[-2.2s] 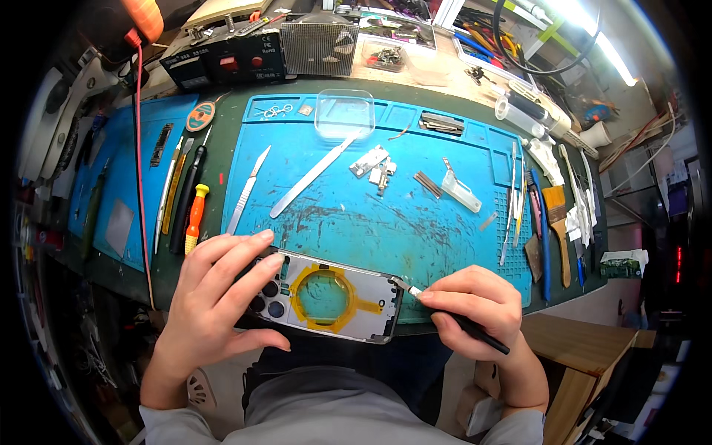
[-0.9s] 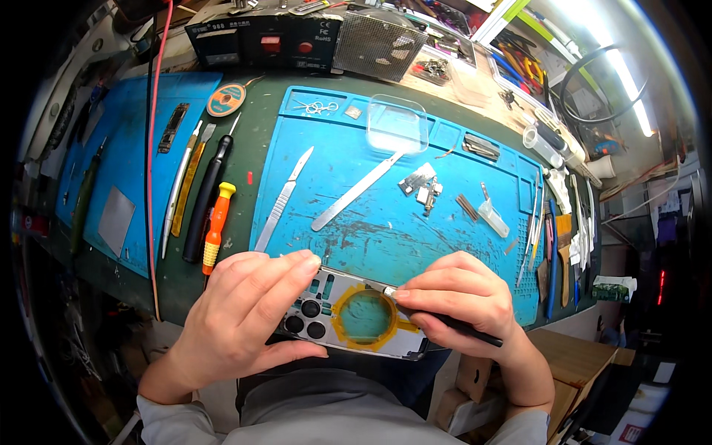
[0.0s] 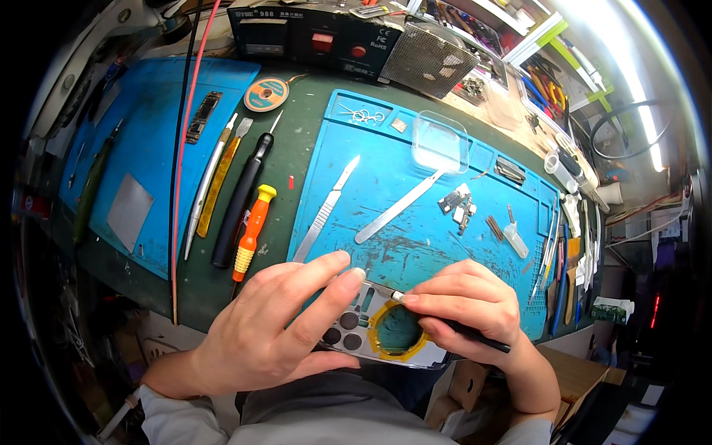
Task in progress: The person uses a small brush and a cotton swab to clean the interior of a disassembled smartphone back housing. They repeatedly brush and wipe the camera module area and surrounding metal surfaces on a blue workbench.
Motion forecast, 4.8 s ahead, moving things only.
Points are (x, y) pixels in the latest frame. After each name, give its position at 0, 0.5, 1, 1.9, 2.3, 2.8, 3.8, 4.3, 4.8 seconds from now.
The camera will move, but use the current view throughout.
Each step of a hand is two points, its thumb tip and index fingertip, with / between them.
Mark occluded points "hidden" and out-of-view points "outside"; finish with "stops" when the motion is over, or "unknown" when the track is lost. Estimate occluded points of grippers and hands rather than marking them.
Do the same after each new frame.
smartphone back housing with yellow ring: (387, 327) (387, 327) (387, 327) (387, 327) (388, 326) (387, 326) (389, 321) (417, 313) (417, 313)
black-handled scraper knife with silver collar: (445, 320) (439, 320) (441, 321) (437, 320) (438, 319) (421, 316) (443, 321) (523, 356) (588, 320)
right hand: (419, 323)/(406, 300) (415, 323)/(402, 298) (414, 322)/(400, 300) (409, 321)/(397, 296) (411, 318)/(399, 294) (401, 314)/(384, 290) (417, 301)/(405, 275) (479, 275)/(484, 261) (554, 286)/(563, 266)

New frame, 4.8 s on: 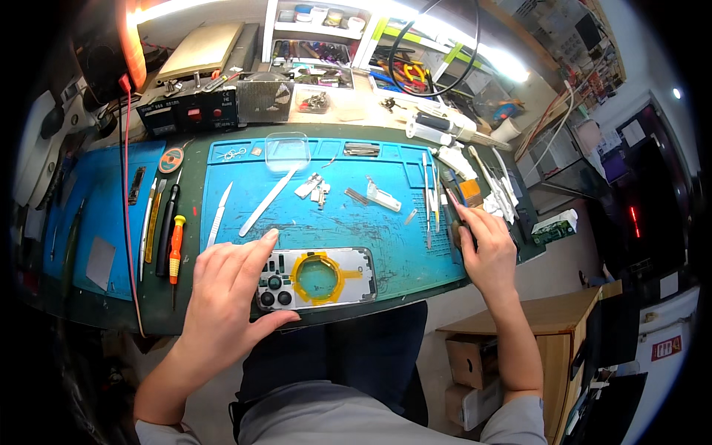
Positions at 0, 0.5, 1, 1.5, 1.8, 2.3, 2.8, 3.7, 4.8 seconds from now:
black-handled scraper knife with silver collar: (461, 226) (439, 221) stops
blue toothbrush: (482, 218) (499, 213) (333, 229) (338, 214) (334, 253) (444, 251) (440, 277) (361, 325) (332, 315)
left hand: (288, 320)/(274, 238) (263, 317)/(241, 266) (277, 323)/(268, 292) (280, 326)/(268, 295) (270, 320)/(267, 293) (263, 317)/(264, 291) (287, 311)/(270, 238) (286, 298)/(256, 227) (243, 271)/(238, 224)
right hand: (465, 230)/(463, 208) (498, 223)/(501, 202) (363, 256)/(322, 227) (382, 238)/(347, 208) (376, 270)/(333, 248) (467, 271)/(442, 247) (459, 285)/(436, 267) (387, 343)/(360, 317) (376, 347)/(332, 320)

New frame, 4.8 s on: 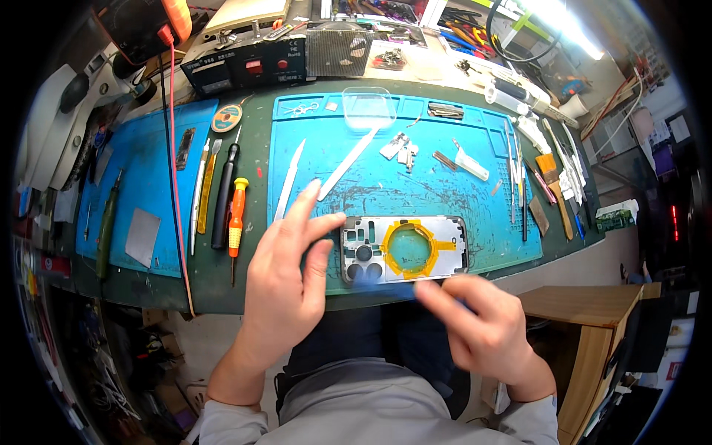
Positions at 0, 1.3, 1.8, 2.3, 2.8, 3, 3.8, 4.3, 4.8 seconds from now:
black-handled scraper knife with silver collar: (524, 200) (524, 200) (524, 200) (524, 200) (526, 192) (547, 205) (446, 270) (441, 271) (439, 272)
blue toothbrush: (423, 293) (448, 221) (548, 190) (542, 185) stops
left hand: (319, 241)/(318, 187) (312, 250)/(316, 195) (372, 301)/(350, 217) (351, 288)/(379, 199) (321, 254)/(339, 225) (324, 256)/(335, 226) (364, 291)/(347, 239) (366, 292)/(346, 239) unknown
right hand: (455, 326)/(418, 296) (474, 261)/(452, 222) (549, 206)/(547, 190) (520, 212)/(521, 182) (527, 219)/(525, 200) (552, 221)/(544, 198) (427, 296)/(419, 267) (423, 290)/(414, 273) (423, 291)/(413, 270)

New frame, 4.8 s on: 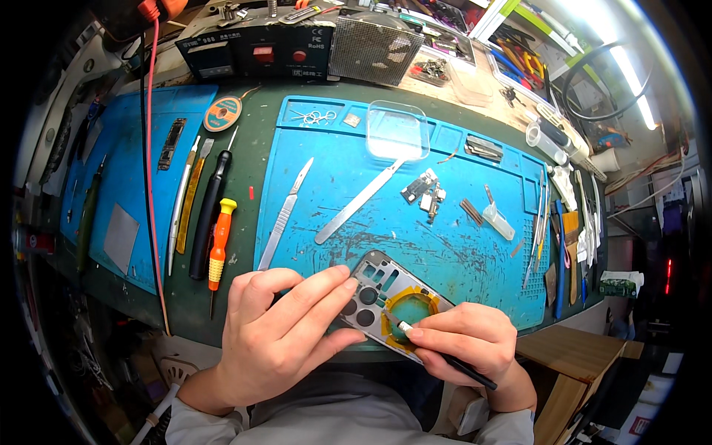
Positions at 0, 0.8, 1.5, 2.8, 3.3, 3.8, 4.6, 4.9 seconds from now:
black-handled scraper knife with silver collar: (439, 350) (432, 347) (460, 401) (457, 323) (454, 320) stops
right hand: (416, 347)/(411, 333) (405, 345)/(402, 326) (424, 400)/(420, 387) (433, 317)/(430, 298) (430, 315)/(424, 294) stops

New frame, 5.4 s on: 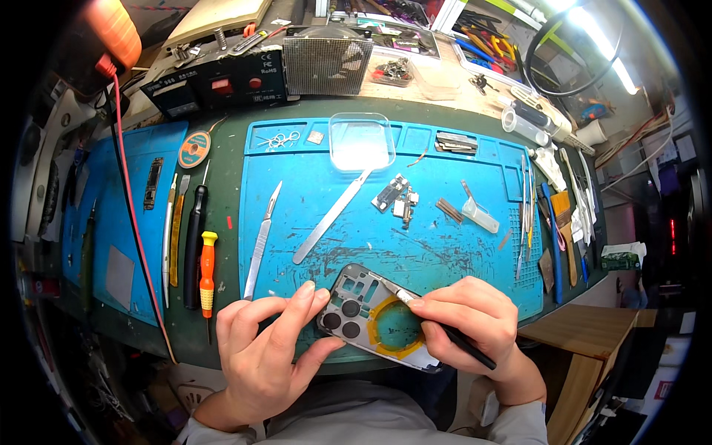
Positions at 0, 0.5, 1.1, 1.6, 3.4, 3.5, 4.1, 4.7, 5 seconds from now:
black-handled scraper knife with silver collar: (438, 325) (438, 325) (438, 325) (437, 324) (454, 329) (459, 330) (465, 332) (443, 317) (429, 308)

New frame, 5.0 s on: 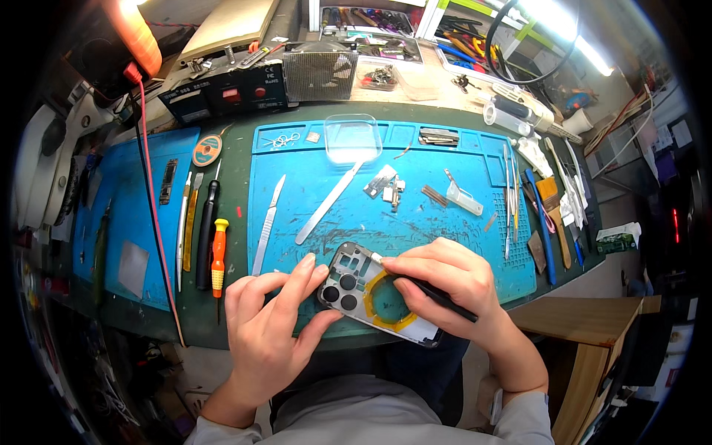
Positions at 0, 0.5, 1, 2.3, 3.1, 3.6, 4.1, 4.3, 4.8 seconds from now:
black-handled scraper knife with silver collar: (421, 284) (424, 370) (440, 373) (410, 347) (397, 359) stops
left hand: (332, 314)/(308, 257) (354, 362)/(348, 347) (331, 381)/(300, 368) (307, 303)/(309, 265) (317, 305)/(311, 264) stops
right hand: (401, 288)/(387, 260) (404, 368)/(382, 358) (426, 377)/(407, 369) (396, 347)/(382, 332) (385, 354)/(373, 336) stops

